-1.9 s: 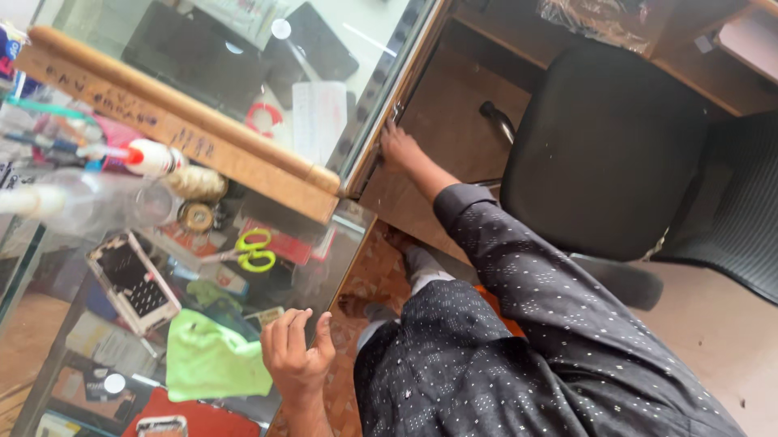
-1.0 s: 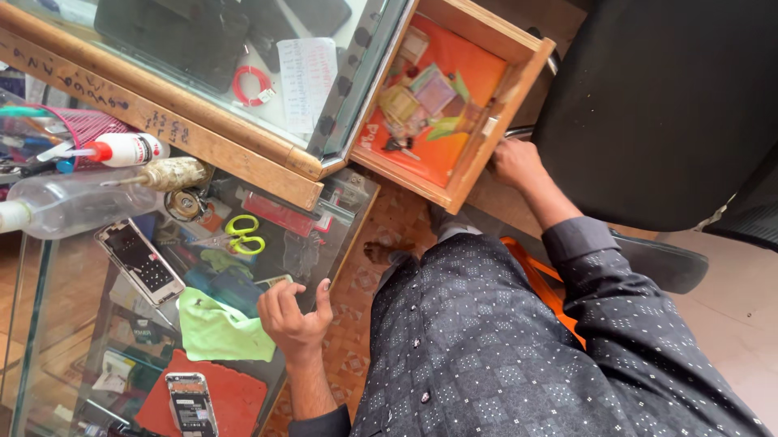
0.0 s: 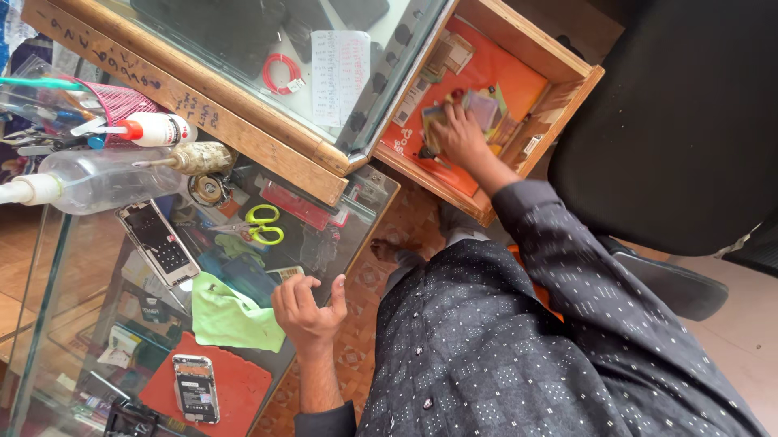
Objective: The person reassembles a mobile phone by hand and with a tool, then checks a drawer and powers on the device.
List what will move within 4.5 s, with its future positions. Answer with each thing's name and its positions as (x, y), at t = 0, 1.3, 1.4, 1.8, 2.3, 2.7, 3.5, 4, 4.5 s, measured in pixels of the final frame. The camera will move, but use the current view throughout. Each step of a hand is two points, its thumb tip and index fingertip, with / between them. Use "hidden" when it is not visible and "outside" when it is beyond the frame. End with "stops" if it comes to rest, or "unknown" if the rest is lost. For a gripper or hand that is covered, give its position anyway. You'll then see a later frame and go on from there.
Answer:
wooden drawer with orange lining: (481, 107) (481, 107) (481, 107) (481, 107) (481, 107) (432, 87) (384, 93) (395, 95) (395, 95)
bunch of banknotes: (462, 118) (440, 130) (440, 130) (440, 130) (440, 130) (440, 130) hidden hidden hidden
left hand: (339, 270)/(313, 281) (333, 260)/(308, 270) (333, 260)/(309, 270) (329, 263)/(307, 274) (328, 264)/(305, 276) (333, 255)/(312, 267) (331, 257)/(309, 271) (377, 160)/(343, 131) (335, 104)/(297, 47)
right hand: (445, 148)/(434, 122) (423, 102)/(419, 96) (418, 109)/(416, 103) (413, 107)/(413, 103) (468, 108)/(471, 110) (495, 104)/(493, 117) (402, 51)/(388, 60) outside outside

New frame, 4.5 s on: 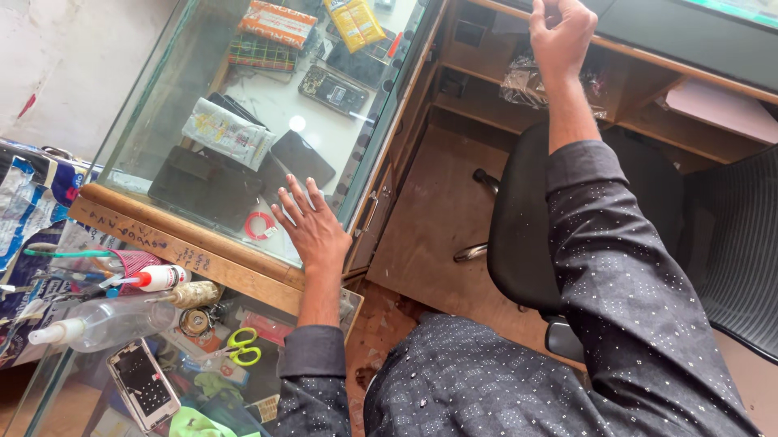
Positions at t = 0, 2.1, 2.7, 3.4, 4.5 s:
left hand: (335, 220)/(306, 181) (332, 229)/(295, 190) (312, 244)/(283, 220) outside outside
right hand: (538, 1)/(546, 9) outside (395, 227)/(404, 207) (323, 427)/(321, 431) outside

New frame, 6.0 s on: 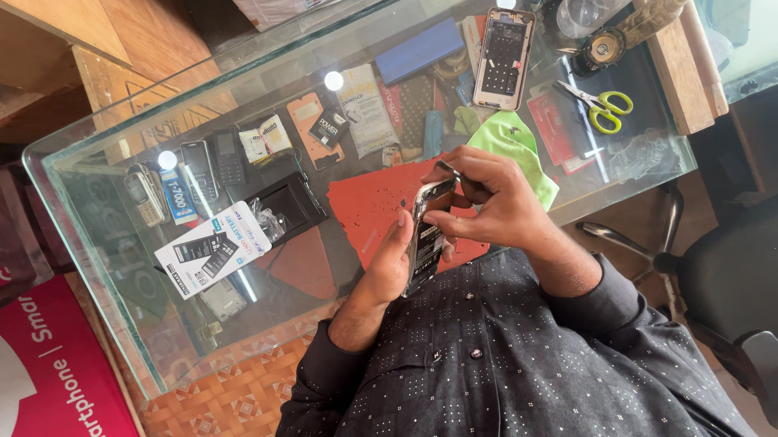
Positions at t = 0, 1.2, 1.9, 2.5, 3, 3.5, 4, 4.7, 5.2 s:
white Oppo smartphone: (427, 237) (423, 250) (422, 252) (413, 228) (410, 228) (409, 228) (425, 220) (488, 205) (477, 204)
thin metal tweezers: (452, 171) (471, 176) (519, 176) (527, 192) (526, 193) (527, 193) (538, 197) (590, 211) (583, 207)
left hand: (399, 209)/(452, 213) (391, 254)/(389, 218) (404, 246)/(394, 216) (418, 212)/(395, 196) (417, 209)/(391, 198) (417, 208)/(391, 198) (427, 203)/(403, 186) (475, 187)/(460, 163) (465, 188)/(449, 173)
right hand: (432, 214)/(436, 175) (452, 193)/(456, 185) (467, 193)/(474, 180) (467, 216)/(484, 200) (465, 213)/(481, 200) (465, 212)/(481, 200) (472, 211)/(490, 199) (523, 210)/(543, 203) (512, 207)/(534, 199)

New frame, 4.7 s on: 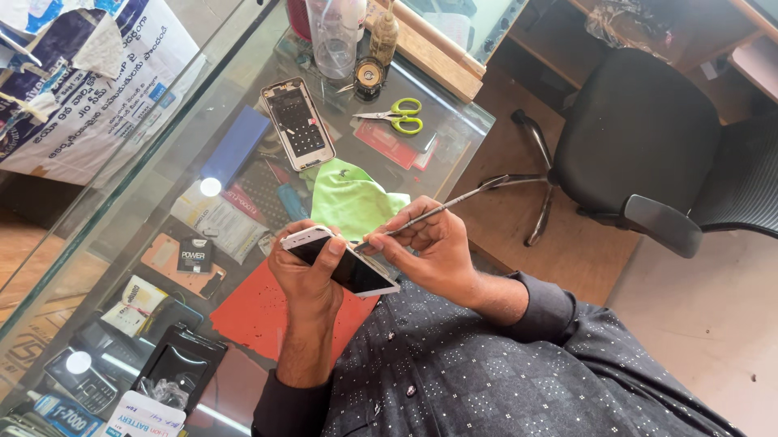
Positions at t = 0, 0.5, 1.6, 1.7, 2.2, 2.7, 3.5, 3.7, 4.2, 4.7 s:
white Oppo smartphone: (342, 261) (333, 266) (322, 280) stops
thin metal tweezers: (433, 211) (423, 212) (409, 217) stops
left hand: (338, 240)/(316, 227) (328, 248)/(310, 242) (318, 255)/(304, 256) stops
right hand: (383, 240)/(394, 226) (372, 243)/(385, 227) (361, 247)/(371, 232) stops

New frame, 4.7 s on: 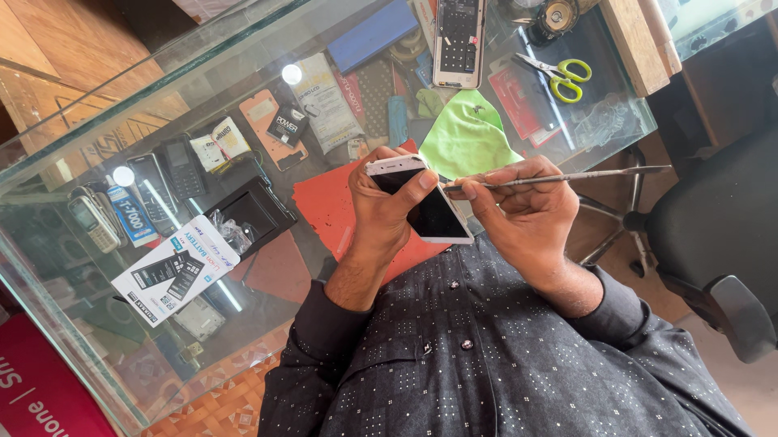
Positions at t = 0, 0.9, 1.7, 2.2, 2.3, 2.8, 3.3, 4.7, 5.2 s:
white Oppo smartphone: (421, 199) (424, 201) (427, 200) (422, 196) (408, 194) (373, 199) (407, 185) hidden hidden
thin metal tweezers: (558, 178) (562, 184) (565, 184) (570, 161) (530, 140) (520, 68) stops
left hand: (430, 175)/(413, 172) (432, 177)/(414, 177) (433, 177)/(416, 177) (425, 168)/(412, 162) (411, 162)/(401, 152) (358, 173)/(338, 156) (377, 151)/(357, 151) (715, 123)/(774, 62) (710, 126)/(771, 82)
right hand: (475, 188)/(494, 176) (476, 191)/(496, 181) (478, 189)/(497, 180) (492, 165)/(507, 155) (504, 146)/(517, 127) (539, 95)/(540, 86) (613, 124)/(624, 111) unknown

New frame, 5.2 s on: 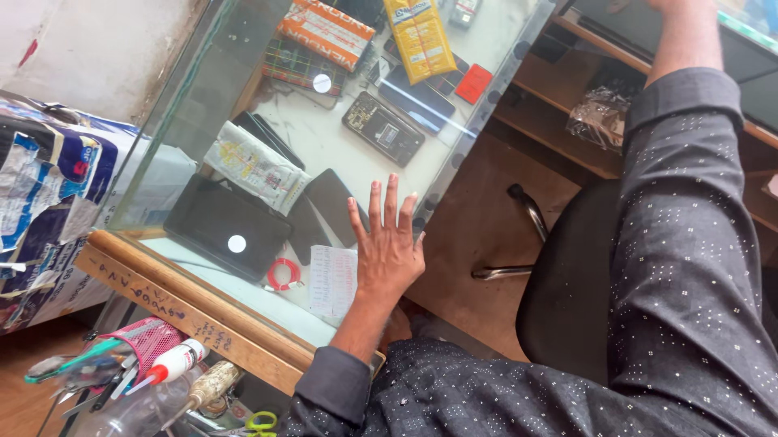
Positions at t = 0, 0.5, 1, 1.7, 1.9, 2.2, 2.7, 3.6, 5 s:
left hand: (422, 237)/(411, 194) (433, 220)/(424, 175) (380, 366)/(374, 356) outside outside outside outside outside outside

